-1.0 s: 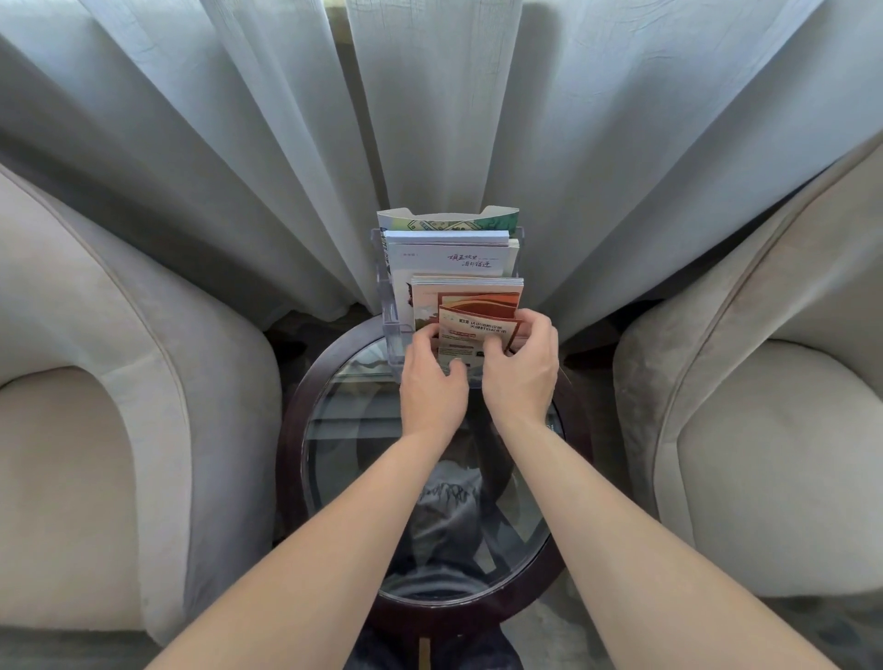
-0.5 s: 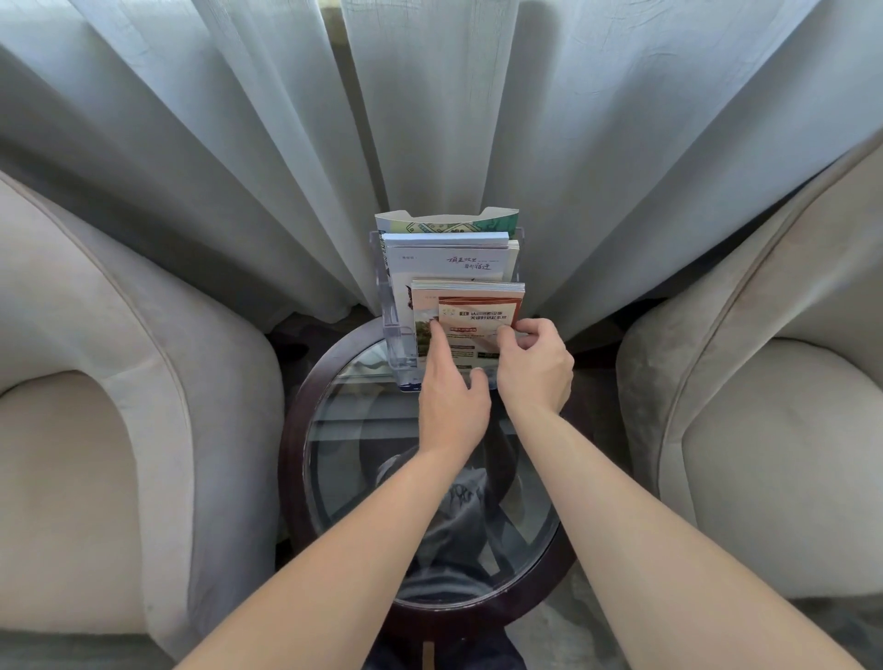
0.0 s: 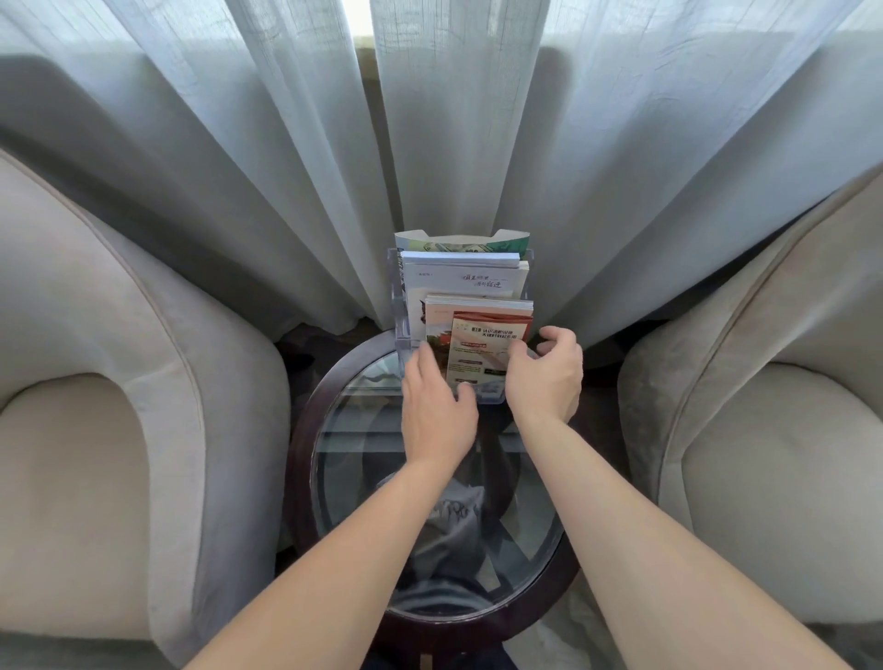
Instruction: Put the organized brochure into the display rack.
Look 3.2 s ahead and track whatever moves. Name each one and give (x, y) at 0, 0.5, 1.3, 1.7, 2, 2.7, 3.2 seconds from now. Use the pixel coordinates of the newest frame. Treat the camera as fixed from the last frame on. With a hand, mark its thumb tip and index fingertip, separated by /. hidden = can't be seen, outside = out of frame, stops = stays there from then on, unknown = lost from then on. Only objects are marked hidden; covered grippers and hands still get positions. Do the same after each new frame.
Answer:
stack of white booklets and leaflets: (464, 289) (465, 292) (476, 292) (481, 290) (482, 288) (478, 289) (472, 315)
left hand: (460, 382)/(421, 340) (427, 321)/(400, 274) (444, 324)/(421, 283) (452, 326)/(433, 290) (449, 323)/(431, 290) (436, 330)/(405, 297) (387, 346)/(357, 291)
right hand: (521, 338)/(542, 330) (520, 297)/(527, 271) (517, 308)/(532, 284) (519, 310)/(537, 273) (519, 313)/(544, 276) (520, 316)/(551, 294) (485, 347)/(525, 291)

